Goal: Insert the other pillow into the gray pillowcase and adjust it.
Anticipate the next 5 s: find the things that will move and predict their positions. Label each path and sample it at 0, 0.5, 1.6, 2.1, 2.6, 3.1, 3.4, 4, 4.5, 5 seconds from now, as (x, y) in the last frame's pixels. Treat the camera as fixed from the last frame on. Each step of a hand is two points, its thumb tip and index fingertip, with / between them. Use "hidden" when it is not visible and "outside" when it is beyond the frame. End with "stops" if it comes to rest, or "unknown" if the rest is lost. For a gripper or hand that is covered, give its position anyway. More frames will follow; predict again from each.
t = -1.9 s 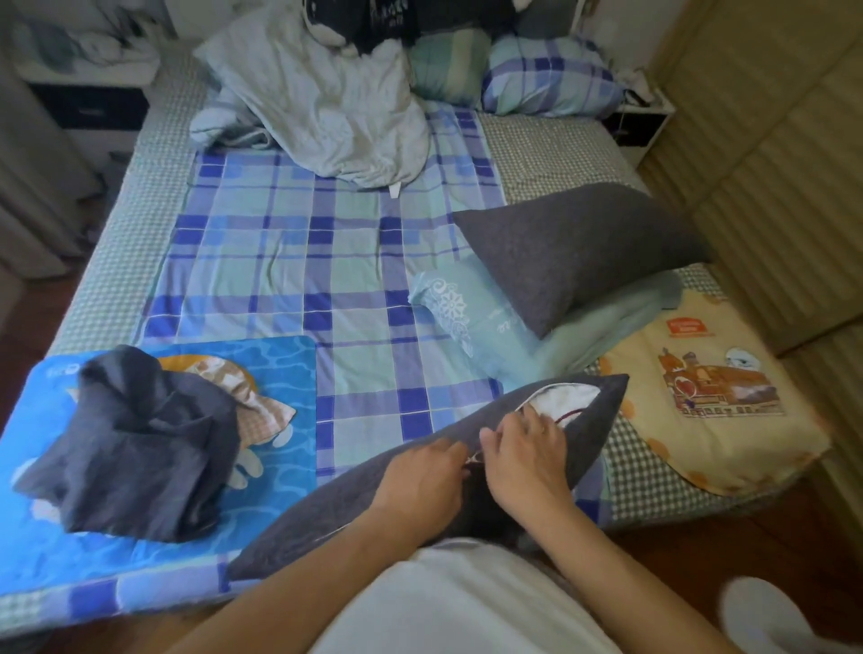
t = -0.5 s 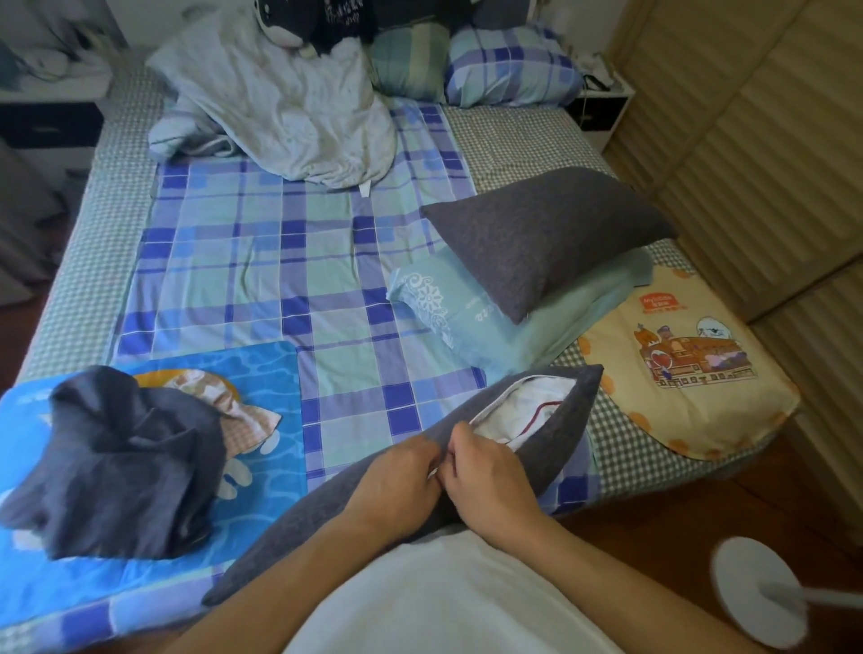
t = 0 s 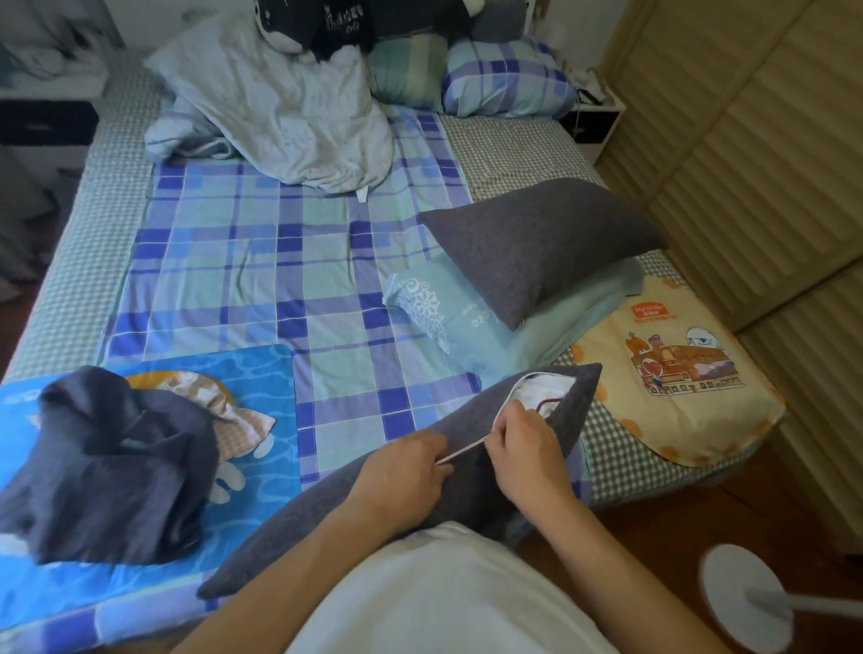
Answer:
gray pillow with zippered pillowcase: (418, 475) (409, 484) (417, 492) (415, 495) (418, 497) (416, 495) (414, 494) (405, 485) (380, 336) (381, 434)
left hand: (449, 457)/(438, 462) (436, 473)/(417, 478) (443, 487)/(429, 493) (435, 477)/(421, 483) (444, 486)/(429, 493) (443, 480)/(425, 492) (443, 477)/(426, 486) (337, 514)/(341, 494) (263, 408)/(289, 374) (381, 439)/(382, 416)
right hand: (491, 425)/(499, 435) (466, 450)/(475, 452) (481, 443)/(489, 449) (538, 414)/(544, 408) (531, 421)/(536, 432) (531, 413)/(538, 418) (604, 381)/(606, 376) (486, 466)/(484, 435) (479, 385)/(494, 383) (463, 388)/(468, 367)

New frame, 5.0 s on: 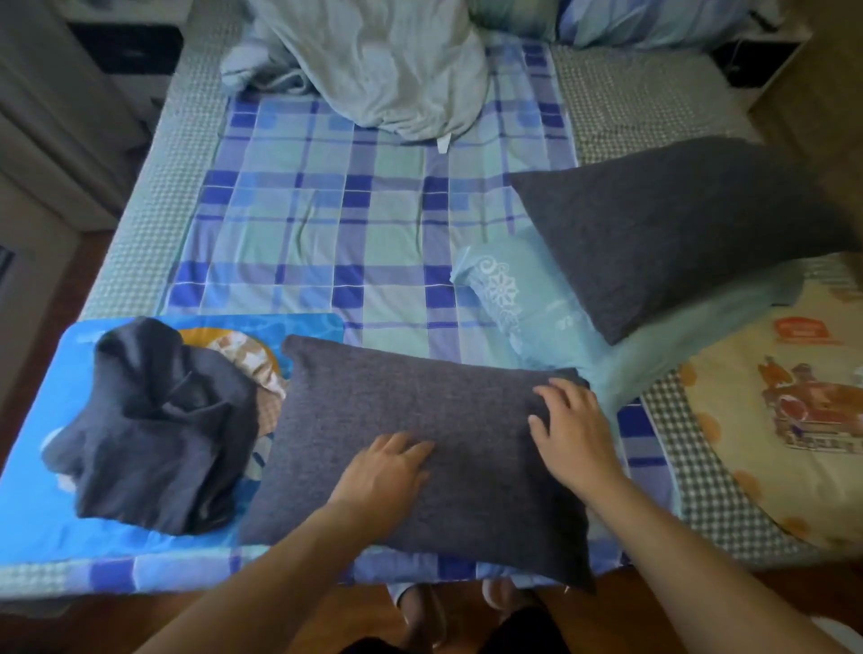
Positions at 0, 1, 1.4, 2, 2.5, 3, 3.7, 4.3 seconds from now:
gray pillow with zippered pillowcase: (425, 456) (425, 449) (419, 447) (389, 456) (395, 461) (387, 487) (374, 468) (366, 478)
left hand: (424, 466)/(429, 434) (433, 460)/(423, 439) (422, 471)/(421, 474) (322, 497)/(342, 488) (333, 527)/(354, 516) (475, 454)/(472, 440) (436, 442)/(436, 444) (439, 463)/(444, 476)
right hand: (534, 416)/(544, 389) (569, 482)/(582, 481) (516, 482)/(524, 485) (467, 503)/(495, 472) (541, 422)/(540, 413) (522, 428)/(528, 441) (474, 472)/(487, 444) (485, 432)/(487, 411)

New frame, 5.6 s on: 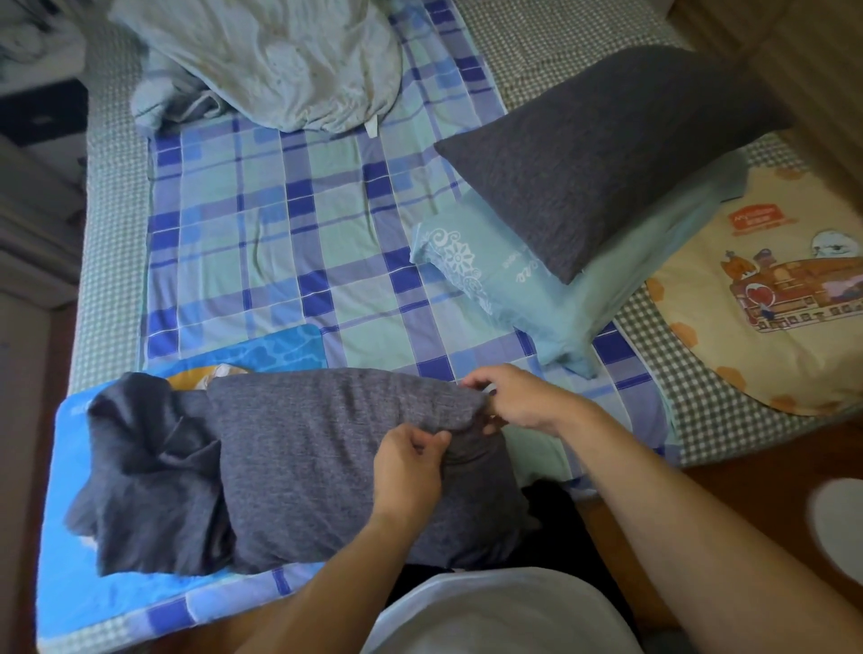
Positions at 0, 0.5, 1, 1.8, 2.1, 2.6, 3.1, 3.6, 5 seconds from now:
gray pillow with zippered pillowcase: (364, 469) (352, 478) (423, 440) (476, 415) (480, 404) (496, 400) (476, 404) (404, 414) (336, 401)
left hand: (441, 430)/(435, 453) (417, 449)/(415, 472) (411, 378)/(400, 403) (487, 377)/(473, 402) (504, 354)/(488, 362) (569, 346)/(530, 328) (563, 328)/(539, 314) (462, 324)/(470, 262) (350, 309)/(340, 305)
right hand: (472, 403)/(459, 396) (444, 437)/(435, 440) (446, 347)/(427, 346) (546, 345)/(569, 332) (556, 348)/(580, 356) (609, 367)/(613, 370) (564, 342)/(578, 311) (475, 313)/(470, 314) (392, 308)/(379, 306)

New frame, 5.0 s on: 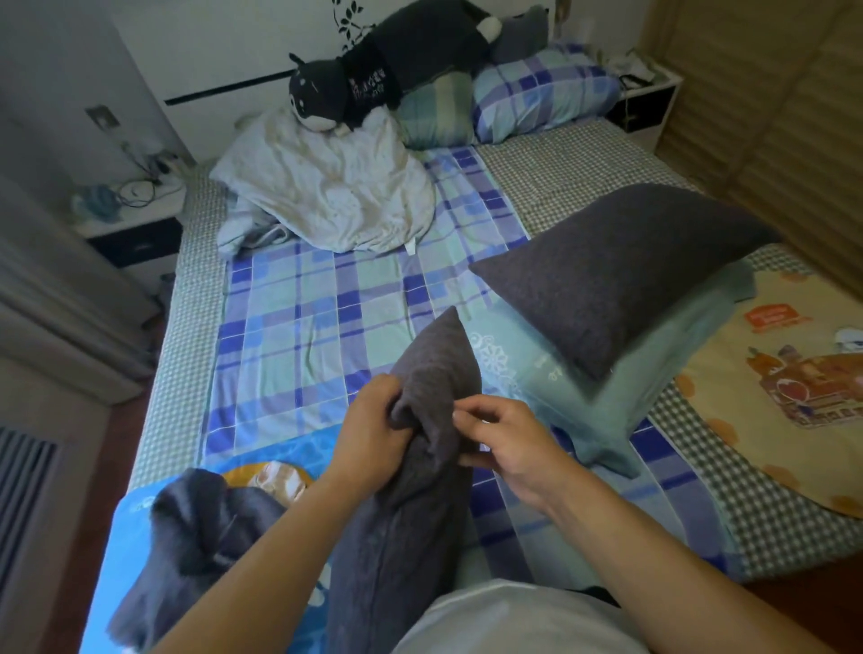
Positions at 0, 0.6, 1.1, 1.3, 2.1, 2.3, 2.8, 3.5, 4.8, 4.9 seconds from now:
gray pillow with zippered pillowcase: (405, 499) (403, 494) (409, 504) (385, 492) (356, 497) (347, 497) (358, 490) (383, 496) (429, 497) (443, 500)
left hand: (416, 414)/(408, 411) (377, 407)/(348, 412) (412, 407)/(407, 403) (408, 448)/(397, 445) (364, 508)/(374, 509) (361, 476)/(368, 468) (350, 405)/(312, 393) (388, 448)/(360, 441) (368, 490)/(364, 475) (377, 499)/(372, 493)
right hand: (451, 413)/(440, 412) (501, 413)/(507, 429) (495, 428)/(488, 436) (467, 428)/(465, 433) (411, 450)/(412, 461) (424, 440)/(419, 440) (401, 467)/(407, 471) (423, 426)/(435, 415) (527, 379)/(525, 396) (574, 399)/(566, 414)

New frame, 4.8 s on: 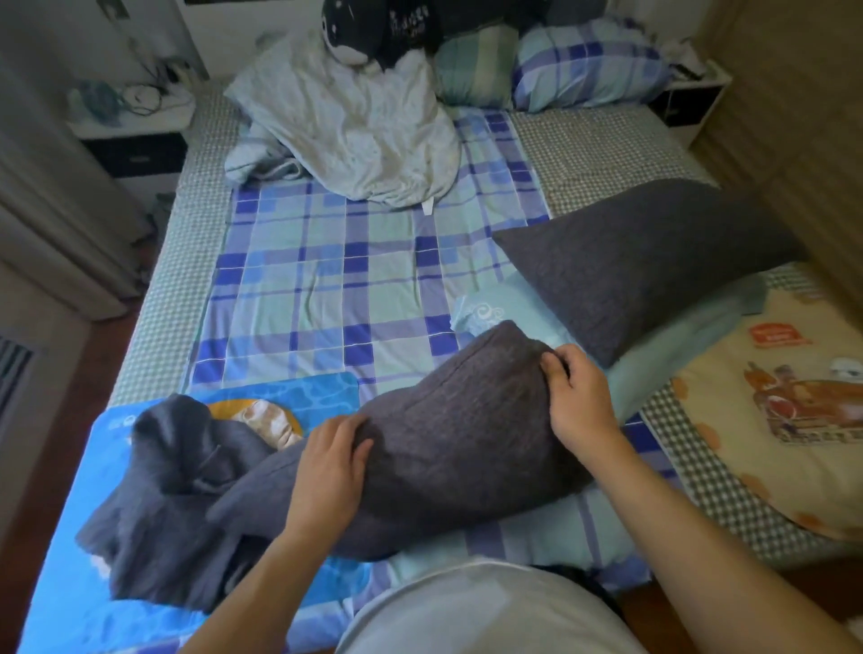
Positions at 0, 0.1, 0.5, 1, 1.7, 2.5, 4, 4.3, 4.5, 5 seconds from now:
gray pillow with zippered pillowcase: (425, 456) (437, 461) (471, 477) (491, 480) (512, 480) (521, 476) (491, 435) (504, 444) (533, 441) (526, 458)
left hand: (367, 440)/(363, 425) (373, 450)/(368, 443) (395, 428)/(387, 436) (325, 448)/(327, 454) (313, 412)/(308, 417) (434, 416)/(408, 404) (449, 512)/(424, 482) (464, 567)/(463, 565) (431, 571)/(434, 573) (364, 536)/(373, 527)
right hand: (548, 354)/(544, 370) (588, 381)/(578, 394) (660, 437)/(644, 448) (554, 409)/(557, 391) (546, 430)/(561, 445) (436, 419)/(439, 405) (656, 492)/(679, 476) (594, 543)/(594, 533) (625, 481)/(616, 487) (699, 457)/(708, 459)

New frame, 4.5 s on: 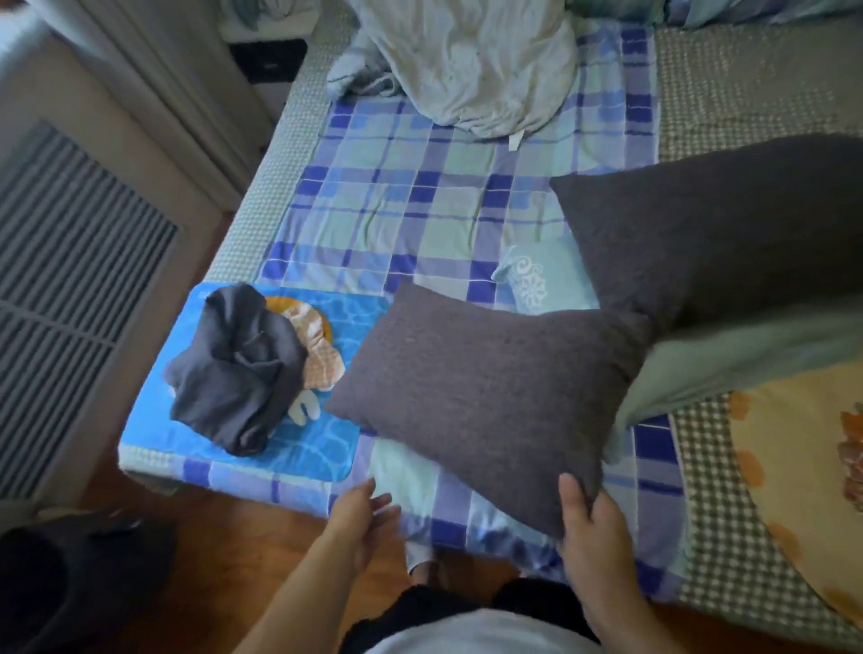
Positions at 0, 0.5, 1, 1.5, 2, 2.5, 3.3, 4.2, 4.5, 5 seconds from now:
gray pillow with zippered pillowcase: (485, 402) (477, 416) (408, 386) (347, 281) (385, 420) (392, 412) (406, 400) (405, 409) (408, 415) (415, 439)
left hand: (374, 484)/(381, 487) (338, 438)/(353, 434) (249, 289)/(256, 298) (97, 196)/(108, 213) (261, 446)/(256, 465) (379, 407)/(378, 384) (371, 397)/(364, 368) (395, 392)/(388, 363) (360, 417)/(359, 382) (420, 471)/(406, 463)
right hand: (565, 470)/(561, 474) (614, 466)/(617, 471) (702, 393)/(667, 405) (581, 312)/(579, 281) (547, 483)/(582, 475) (411, 379)/(422, 347) (364, 334)/(363, 304) (424, 377)/(435, 352) (456, 405)/(472, 378) (447, 475)/(461, 459)

